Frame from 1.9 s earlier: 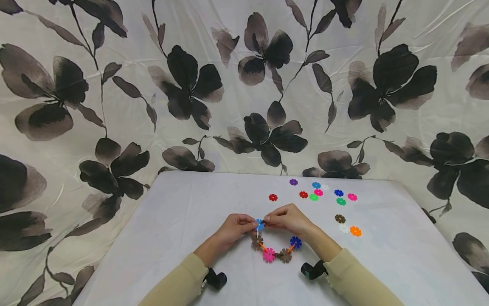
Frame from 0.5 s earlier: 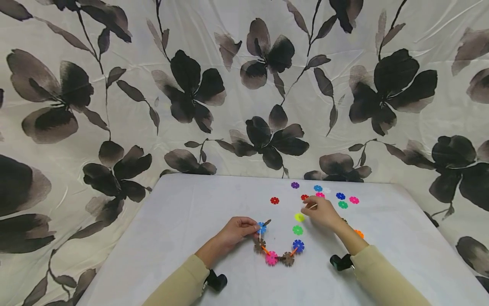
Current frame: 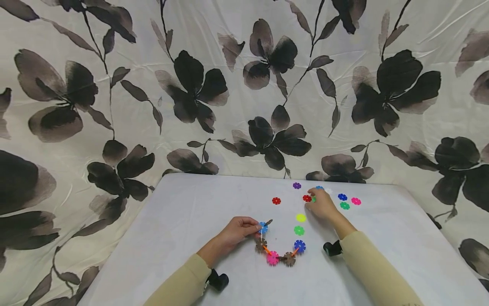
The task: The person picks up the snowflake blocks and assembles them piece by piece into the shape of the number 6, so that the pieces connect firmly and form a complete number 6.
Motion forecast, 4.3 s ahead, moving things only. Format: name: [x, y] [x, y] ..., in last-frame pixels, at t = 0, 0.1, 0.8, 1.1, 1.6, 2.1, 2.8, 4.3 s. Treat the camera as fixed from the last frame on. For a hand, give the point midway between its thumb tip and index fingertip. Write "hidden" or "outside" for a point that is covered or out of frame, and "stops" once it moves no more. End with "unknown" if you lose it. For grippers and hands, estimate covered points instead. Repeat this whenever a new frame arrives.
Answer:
red snowflake block: [307, 198] [307, 198] [308, 199] [309, 201] [301, 207] [285, 215] [277, 217] [275, 221]
right hand: [299, 197] [299, 197] [299, 199] [300, 200] [293, 203] [278, 211] [269, 213] [267, 218]

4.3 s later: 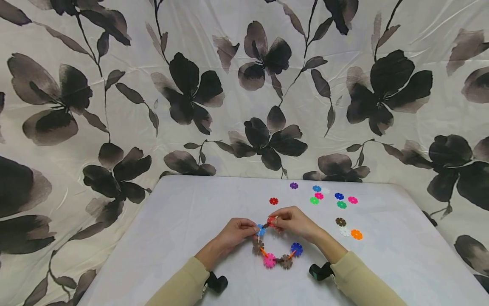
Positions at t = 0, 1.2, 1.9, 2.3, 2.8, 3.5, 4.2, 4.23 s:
curved chain of multicolored snowflake blocks: [269, 260] [272, 260] [274, 259] [273, 259] [273, 259] [275, 261] [280, 262] [280, 261]
red snowflake block: [272, 221] [266, 220] [265, 220] [266, 220] [265, 220] [264, 221] [262, 224] [262, 224]
red snowflake block: [274, 201] [273, 201] [278, 205] [282, 210] [277, 217] [273, 219] stops
right hand: [264, 219] [266, 201] [273, 205] [277, 209] [272, 217] [268, 220] stops

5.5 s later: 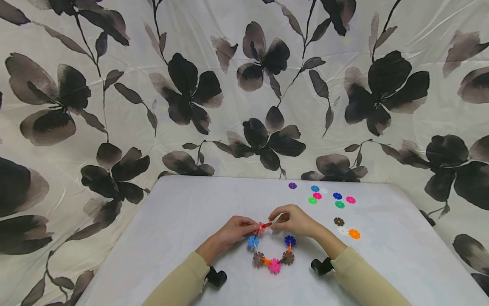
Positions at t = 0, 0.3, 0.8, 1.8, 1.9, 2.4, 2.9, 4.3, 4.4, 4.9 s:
pink snowflake block: [317, 196] [317, 196] [317, 196] [318, 200] [319, 200] [321, 203] [318, 205] [277, 221] stops
right hand: [263, 223] [278, 214] [308, 196] [309, 201] [310, 201] [313, 204] [307, 204] [270, 217] stops

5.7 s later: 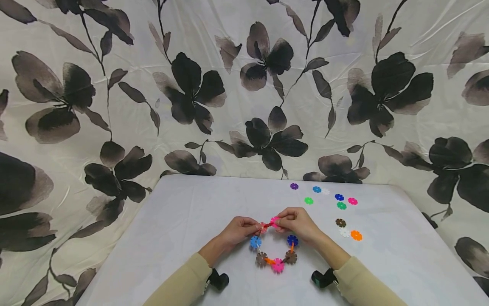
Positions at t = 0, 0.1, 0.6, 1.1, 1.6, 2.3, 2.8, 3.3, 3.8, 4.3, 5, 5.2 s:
curved chain of multicolored snowflake blocks: [278, 265] [278, 265] [278, 265] [279, 263] [281, 264] [282, 264] [282, 264] [285, 265] stops
red snowflake block: [261, 229] [261, 229] [261, 228] [260, 227] [258, 229] [258, 230] [257, 231] [256, 236] stops
red snowflake block: [268, 224] [268, 224] [267, 224] [266, 223] [263, 225] [263, 226] [263, 227] [261, 230] stops
pink snowflake block: [275, 222] [275, 222] [275, 221] [273, 219] [270, 220] [270, 221] [270, 222] [266, 224] [265, 227] stops
yellow snowflake block: [298, 218] [298, 218] [298, 218] [298, 218] [299, 216] [285, 219] [280, 222] [275, 224] [272, 226] stops
right hand: [269, 219] [269, 219] [284, 212] [293, 214] [292, 216] [281, 220] [275, 224] [270, 225] [268, 227] [265, 227] [273, 223] [285, 218]

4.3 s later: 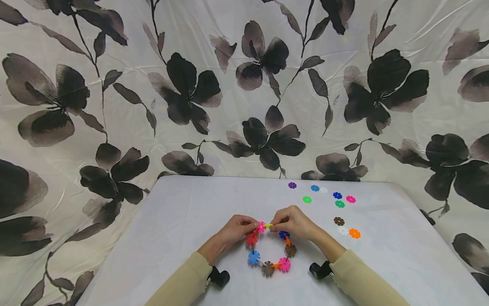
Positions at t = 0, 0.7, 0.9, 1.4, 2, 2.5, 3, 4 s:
brown snowflake block: [338, 221] [338, 221] [338, 221] [339, 220] [339, 219] [340, 219] [340, 219] [305, 220]
right hand: [263, 227] [270, 222] [283, 217] [318, 213] [328, 220] [331, 219] [331, 219] [297, 217]

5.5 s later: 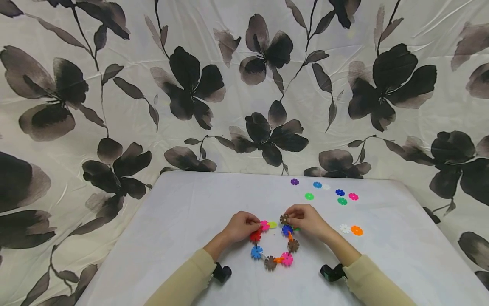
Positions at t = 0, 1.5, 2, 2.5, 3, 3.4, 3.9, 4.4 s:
curved chain of multicolored snowflake blocks: [287, 259] [289, 257] [289, 256] [291, 254] [292, 247] stops
red snowflake block: [255, 236] [254, 236] [253, 238] [253, 245] [254, 246] [254, 246] stops
red snowflake block: [259, 231] [257, 228] [256, 230] [253, 237] [253, 239] stops
pink snowflake block: [264, 226] [261, 223] [259, 224] [255, 230] [254, 231] [253, 232] [250, 235] [250, 235]
yellow snowflake block: [273, 224] [268, 219] [266, 221] [261, 225] [259, 225] [258, 225] [254, 226] [254, 226]
brown snowflake block: [284, 219] [275, 219] [272, 220] [267, 223] [264, 222] [262, 221] [259, 223] [258, 223]
left hand: [254, 225] [252, 221] [250, 223] [245, 229] [248, 225] [249, 227] stops
right hand: [278, 216] [270, 215] [274, 216] [274, 223] [269, 217] [284, 209] [329, 196] [332, 192]

